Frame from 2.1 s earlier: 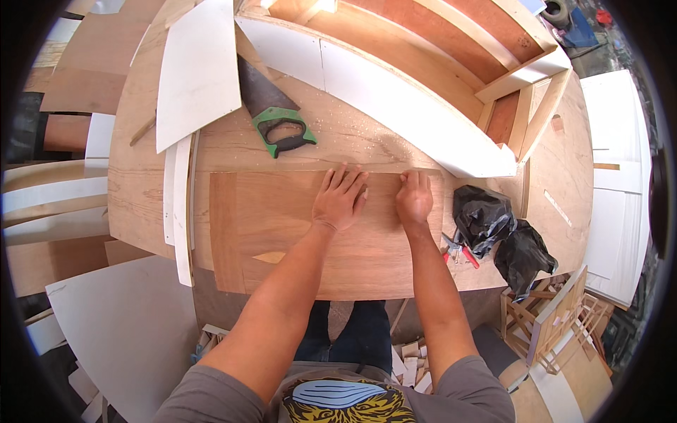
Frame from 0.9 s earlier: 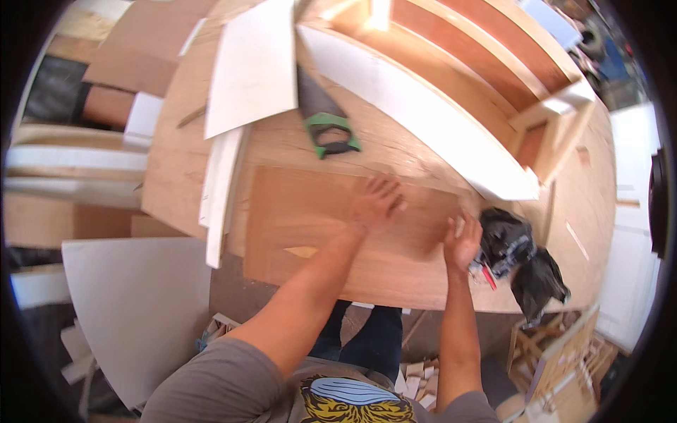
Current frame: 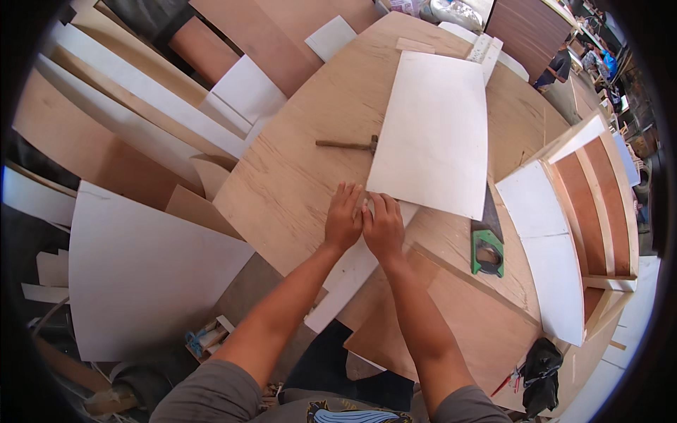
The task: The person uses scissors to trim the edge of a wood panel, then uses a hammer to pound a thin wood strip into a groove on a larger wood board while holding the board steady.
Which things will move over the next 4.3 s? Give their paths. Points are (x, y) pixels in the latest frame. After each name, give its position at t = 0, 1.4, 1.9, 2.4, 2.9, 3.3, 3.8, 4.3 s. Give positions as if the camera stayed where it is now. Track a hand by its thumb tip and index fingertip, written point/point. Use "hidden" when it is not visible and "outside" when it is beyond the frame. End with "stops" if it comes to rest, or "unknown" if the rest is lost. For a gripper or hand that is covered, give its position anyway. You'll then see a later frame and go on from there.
wooden-handled hammer: (349, 145) (435, 246) (509, 351) (519, 335) stops
left hand: (362, 208)/(359, 187) (405, 277)/(408, 266) (501, 322)/(509, 311) (513, 314)/(514, 310) (511, 312)/(511, 310) (512, 312)/(512, 311) (501, 319)/(511, 303) (501, 319)/(509, 302)
right hand: (365, 208)/(373, 192) (424, 246)/(418, 244) (497, 354)/(503, 349) (508, 343)/(514, 336) stops

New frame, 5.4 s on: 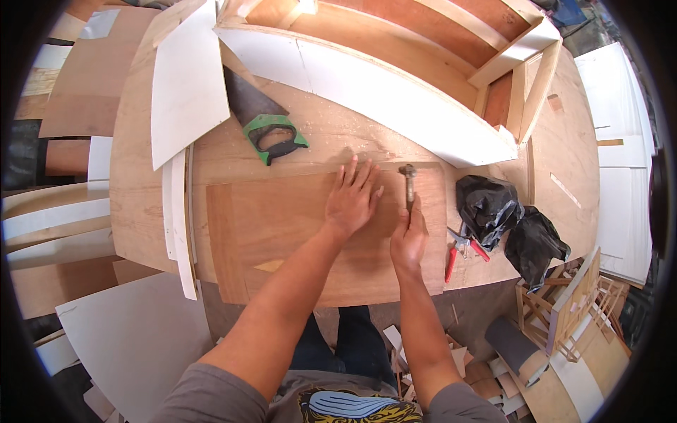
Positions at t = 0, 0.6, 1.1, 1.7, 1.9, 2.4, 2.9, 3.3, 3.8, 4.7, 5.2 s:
brown plywood panel: (326, 235) (326, 238) (312, 237) (239, 247) (198, 247) (179, 235) (188, 233) (177, 235) (176, 234) (175, 234) hidden
wooden-handled hammer: (409, 190) (441, 198) (450, 190) (390, 193) (312, 198) (280, 209) (285, 209) (273, 208) (239, 200) stops
left hand: (379, 190)/(376, 166) (306, 205)/(277, 184) (244, 221)/(211, 223) (160, 236)/(141, 239) (135, 234)/(122, 236) (130, 208)/(118, 211) (204, 210)/(195, 185) (235, 220)/(222, 183) (232, 216)/(221, 183) (231, 215)/(221, 183) unknown
right hand: (402, 211)/(411, 195) (436, 210)/(448, 198) (443, 203)/(454, 199) (378, 210)/(388, 211) (303, 215)/(315, 210) (271, 224)/(283, 216) (275, 225)/(290, 215) (263, 222)/(275, 216) (238, 219)/(246, 201) stops

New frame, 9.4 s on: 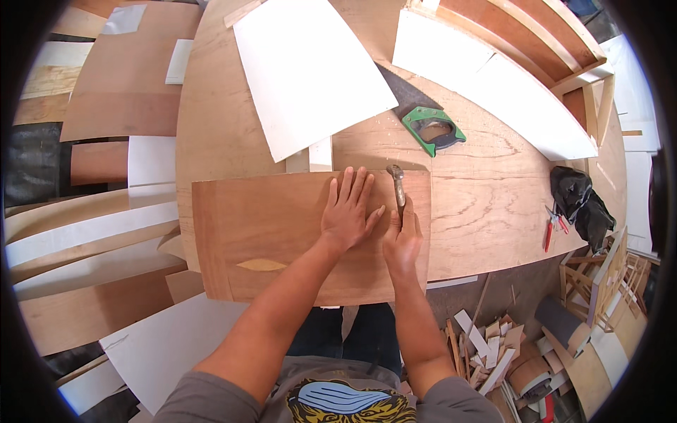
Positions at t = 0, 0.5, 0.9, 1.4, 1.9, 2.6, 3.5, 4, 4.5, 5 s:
brown plywood panel: (310, 238) (309, 239) (311, 237) (316, 233) (325, 232) (353, 229) (353, 229) (351, 236) (341, 237) (338, 239)
wooden-handled hammer: (399, 190) (399, 189) (392, 190) (436, 213) (444, 214) (482, 212) (487, 221) (487, 221) (487, 212) (417, 196)
green-handled handsaw: (419, 108) (419, 108) (419, 108) (419, 108) (419, 108) (419, 108) (422, 132) (437, 154) stops
left hand: (379, 208)/(369, 175) (380, 208)/(369, 175) (380, 209)/(369, 175) (372, 188)/(355, 163) (382, 193)/(366, 170) (383, 186)/(363, 169) (383, 180)/(361, 166) (387, 188)/(371, 178) (373, 165)/(364, 177) (382, 163)/(370, 188)
right hand: (394, 210)/(405, 193) (393, 209)/(404, 193) (390, 210)/(400, 194) (427, 226)/(434, 227) (434, 227)/(441, 228) (475, 226)/(485, 221) (451, 203)/(446, 191) (451, 230)/(453, 219) (483, 228)/(487, 231) (416, 224)/(429, 204)

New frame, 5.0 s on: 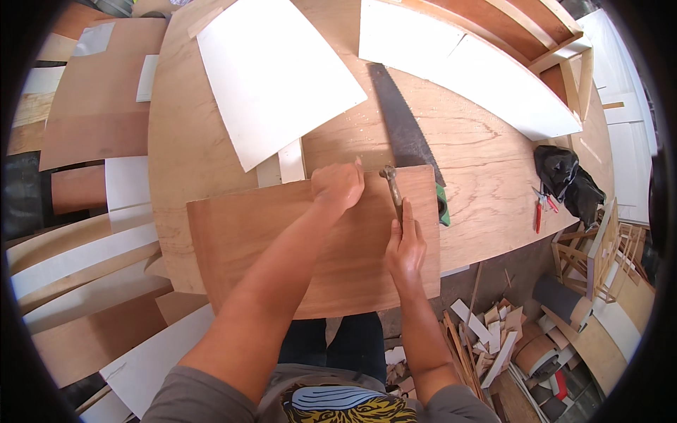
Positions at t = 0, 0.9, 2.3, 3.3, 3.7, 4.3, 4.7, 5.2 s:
wooden-handled hammer: (395, 192) (398, 186) (403, 190) (400, 189) (396, 188) (399, 190) (396, 191) (468, 204)
left hand: (355, 162)/(345, 189) (357, 161)/(348, 185) (357, 160)/(348, 185) (357, 161)/(347, 184) (356, 161)/(346, 185) (357, 161)/(347, 185) (356, 161)/(347, 187) (382, 161)/(357, 178)
right hand: (397, 221)/(408, 199) (395, 217)/(407, 193) (396, 216)/(409, 194) (395, 216)/(408, 194) (395, 216)/(408, 194) (394, 218)/(406, 195) (393, 218)/(405, 196) (460, 220)/(467, 217)

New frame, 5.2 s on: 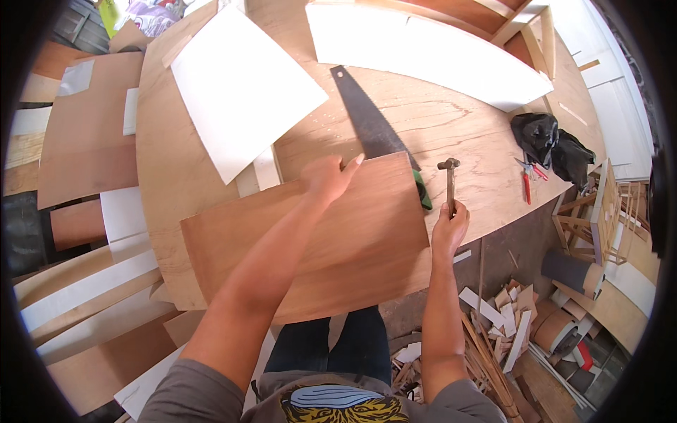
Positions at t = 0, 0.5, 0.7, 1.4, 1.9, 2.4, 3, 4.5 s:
brown plywood panel: (312, 241) (324, 236) (326, 236) (330, 213) (329, 213) (325, 200) (327, 201) (313, 217)
white rectangular sheet: (243, 92) (243, 92) (243, 92) (243, 92) (243, 92) (243, 92) (243, 92) (229, 88)
black plastic bag: (534, 137) (534, 137) (534, 137) (524, 145) (516, 149) (522, 145) (520, 146) (515, 145)
left hand: (355, 156)/(335, 176) (338, 162)/(319, 175) (330, 165)/(307, 178) (325, 138)/(305, 152) (321, 147)/(303, 156) (318, 128)/(301, 129) (374, 262)/(377, 224) (192, 141)/(201, 151)
right hand: (445, 203)/(453, 199) (470, 184)/(477, 179) (522, 167)/(527, 163) (529, 141)/(528, 141) (514, 136)/(520, 129) (515, 143)/(522, 144) (513, 145)/(518, 146) (397, 158)/(427, 141)

